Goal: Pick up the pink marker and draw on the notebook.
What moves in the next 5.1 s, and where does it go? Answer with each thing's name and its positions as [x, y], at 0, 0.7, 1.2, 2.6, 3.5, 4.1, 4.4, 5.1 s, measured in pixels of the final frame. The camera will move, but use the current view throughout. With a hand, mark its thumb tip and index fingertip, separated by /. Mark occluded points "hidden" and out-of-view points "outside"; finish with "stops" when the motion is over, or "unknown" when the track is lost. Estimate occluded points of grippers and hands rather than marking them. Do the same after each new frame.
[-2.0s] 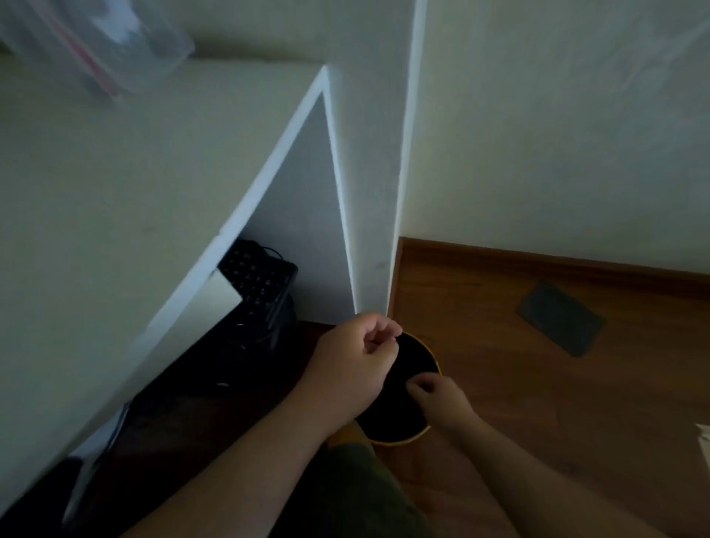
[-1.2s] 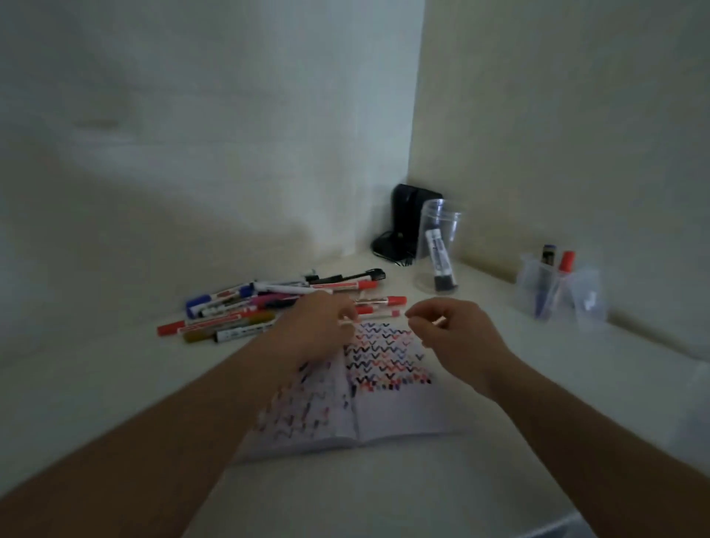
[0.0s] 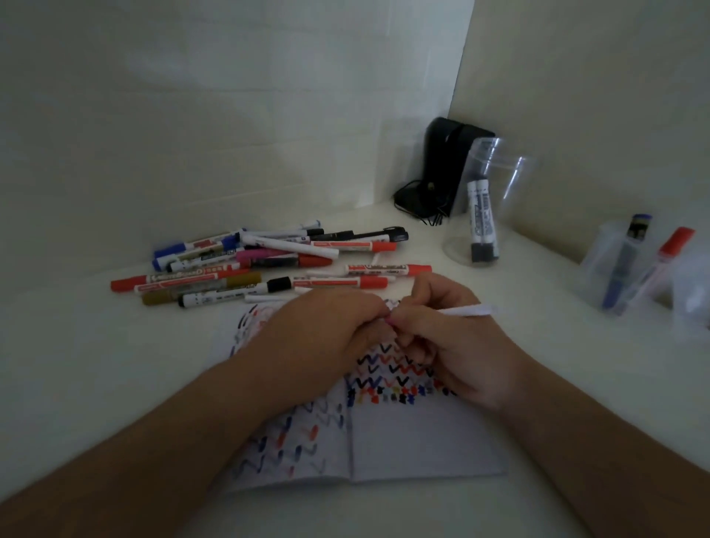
thin white marker with pink band: [439, 314] [492, 361] [485, 364] [496, 356] [453, 343] [454, 335] [454, 343] hidden
left hand: [393, 318]/[383, 327] [400, 440]/[407, 361] [403, 443]/[411, 355] [403, 373]/[404, 358] [396, 334]/[411, 327] [395, 321]/[395, 315] [397, 334]/[392, 331] outside
right hand: [394, 316]/[417, 321] [431, 385]/[449, 374] [436, 378]/[456, 382] [444, 358]/[469, 347] [441, 329]/[457, 334] [452, 325]/[449, 327] [439, 327]/[443, 333] outside

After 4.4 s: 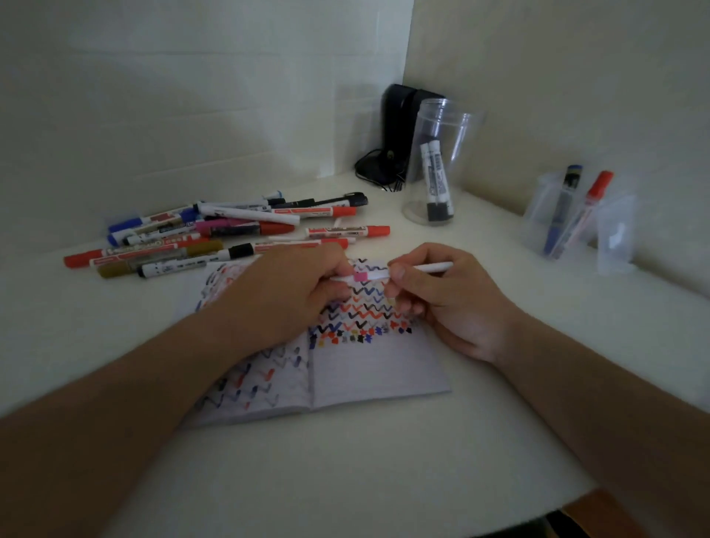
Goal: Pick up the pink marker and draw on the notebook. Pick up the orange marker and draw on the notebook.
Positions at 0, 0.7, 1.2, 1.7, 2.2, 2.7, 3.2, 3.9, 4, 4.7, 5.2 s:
thin white marker with pink band: [393, 272] hidden outside outside hidden hidden hidden hidden hidden hidden hidden
thin white marker with orange band: hidden hidden hidden hidden hidden [308, 251] [307, 245] [351, 205] [370, 224] [418, 242] [426, 298]
left hand: [352, 282]/[347, 280] outside outside outside [472, 270]/[492, 267] [305, 260]/[303, 249] [310, 260]/[300, 246] [330, 230]/[350, 232] [345, 243]/[367, 238] [362, 323]/[365, 304] [368, 329]/[380, 326]
right hand: [389, 270]/[392, 275] outside outside outside [557, 307]/[557, 305] [341, 240]/[333, 240] [340, 244]/[343, 250] [330, 228]/[333, 213] [338, 217]/[322, 216] [377, 275]/[397, 267] [392, 318]/[413, 318]

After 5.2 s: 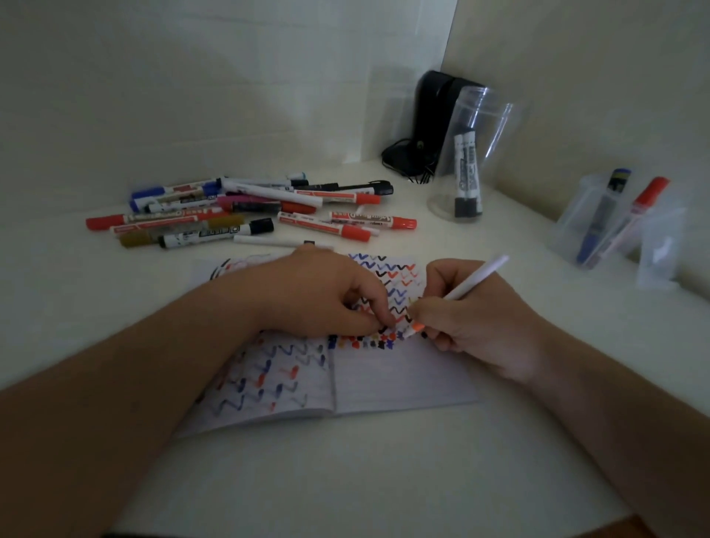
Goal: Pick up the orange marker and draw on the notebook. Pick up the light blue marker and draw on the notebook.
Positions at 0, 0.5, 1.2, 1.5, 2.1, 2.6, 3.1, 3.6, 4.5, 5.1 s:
thin white marker with orange band: [455, 294] [451, 298] [453, 301] [460, 293] [444, 261] [437, 261] [446, 250] [632, 166] [609, 203] [598, 220]
thin white marker with blue band: [283, 242] [283, 242] [283, 242] [283, 242] [283, 242] [283, 242] [283, 242] [283, 242] [283, 242] [267, 225]
left hand: [386, 321]/[399, 320] [385, 320]/[399, 319] [388, 321]/[399, 320] [368, 287]/[395, 295] [382, 272]/[384, 273] [382, 261]/[390, 265] [401, 251]/[404, 262] [450, 347]/[471, 304] [419, 302]/[431, 299] [362, 286]/[387, 286]
right hand: [412, 313]/[435, 315] [414, 311]/[442, 315] [415, 314]/[442, 317] [416, 309]/[446, 315] [454, 264]/[435, 259] [430, 253]/[444, 264] [444, 240]/[439, 251] [610, 165]/[678, 104] [585, 153]/[567, 153] [307, 243]/[306, 239]

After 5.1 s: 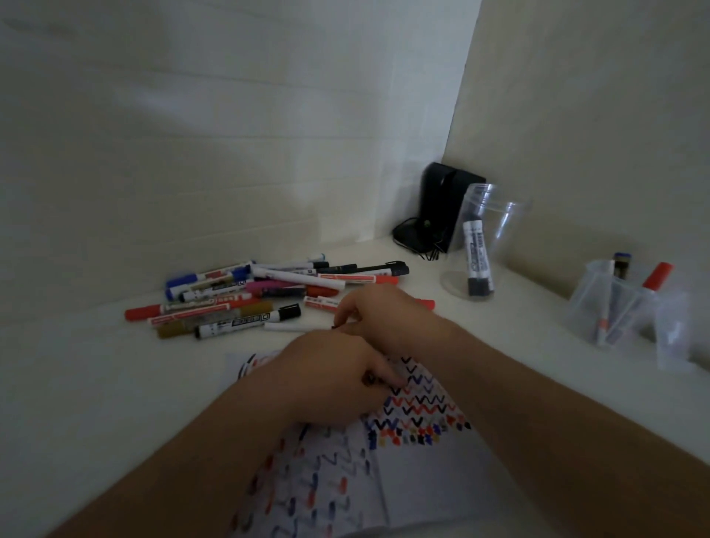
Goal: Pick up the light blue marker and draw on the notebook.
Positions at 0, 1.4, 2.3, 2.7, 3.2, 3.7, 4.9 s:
thin white marker with blue band: [311, 327] [497, 362] [547, 350] [537, 379] [515, 407] [508, 408] [523, 375]
left hand: [394, 379]/[418, 376] [403, 352]/[421, 344] [427, 420]/[414, 370] [428, 416]/[432, 395] [430, 419]/[435, 399] [429, 418]/[434, 402] [401, 354]/[406, 351]
right hand: [335, 329]/[332, 324] [427, 329]/[427, 328] [482, 320]/[477, 322] [460, 377]/[481, 367] [456, 401]/[484, 408] [455, 403]/[484, 408] [474, 349]/[486, 356]

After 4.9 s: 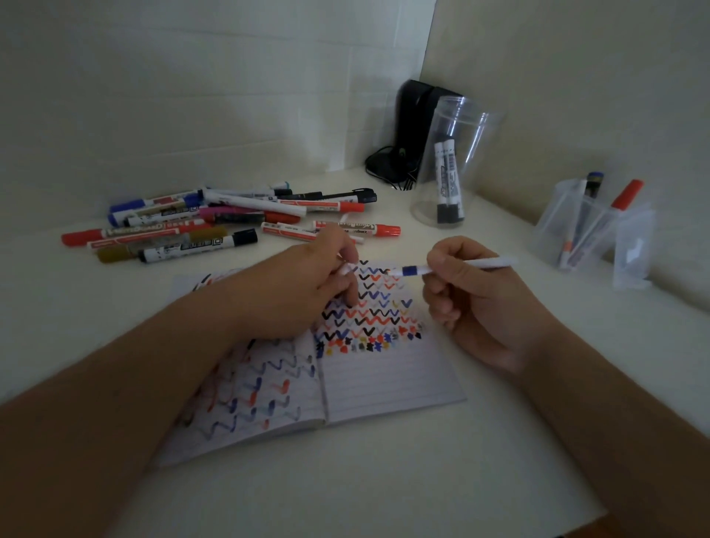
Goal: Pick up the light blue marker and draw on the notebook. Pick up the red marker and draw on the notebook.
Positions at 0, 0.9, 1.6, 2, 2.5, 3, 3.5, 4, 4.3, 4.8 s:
thin white marker with blue band: [453, 266] [417, 279] [429, 264] [550, 209] [634, 191] [601, 231] stops
red-capped whiteboard marker: [358, 228] [358, 228] [358, 228] [358, 228] [358, 228] [358, 228] [352, 226] [411, 253] [414, 258] [421, 260]
left hand: [352, 270]/[357, 267] [371, 291]/[370, 286] [380, 265]/[386, 277] [430, 346]/[443, 308] [419, 348]/[437, 327] [416, 334]/[427, 321] [397, 318]/[409, 308] [392, 281]/[378, 274] [393, 276]/[386, 277] [400, 338]/[379, 257]
right hand: [423, 261]/[435, 267] [418, 277]/[417, 278] [428, 258]/[423, 269] [544, 189]/[539, 203] [618, 184]/[631, 162] [410, 210]/[403, 205] [367, 235]/[356, 222] [377, 243]/[408, 262] [391, 243]/[411, 267] [377, 251]/[405, 265]

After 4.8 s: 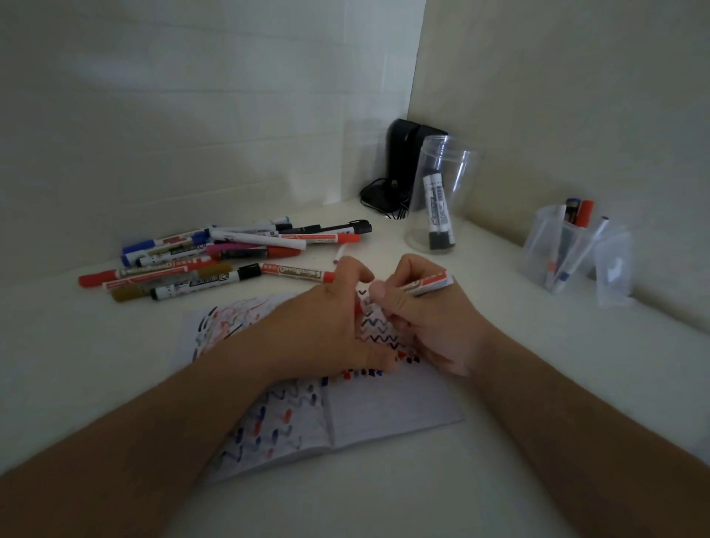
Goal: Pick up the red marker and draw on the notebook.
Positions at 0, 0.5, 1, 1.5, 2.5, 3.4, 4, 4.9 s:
red-capped whiteboard marker: [413, 289] [456, 319] [451, 326] [449, 328] [467, 301] [424, 300] [477, 271] [564, 253]
left hand: [398, 363]/[375, 286] [366, 339]/[392, 341] [361, 339]/[391, 343] [362, 338]/[390, 343] [338, 318]/[375, 274] [372, 304]/[388, 301] [433, 337]/[458, 282] [380, 331]/[400, 334]
right hand: [373, 282]/[399, 294] [414, 336]/[435, 335] [407, 339]/[431, 346] [410, 343]/[432, 349] [415, 309]/[442, 309] [424, 290]/[437, 308] [477, 249]/[476, 264] [568, 197]/[564, 180]

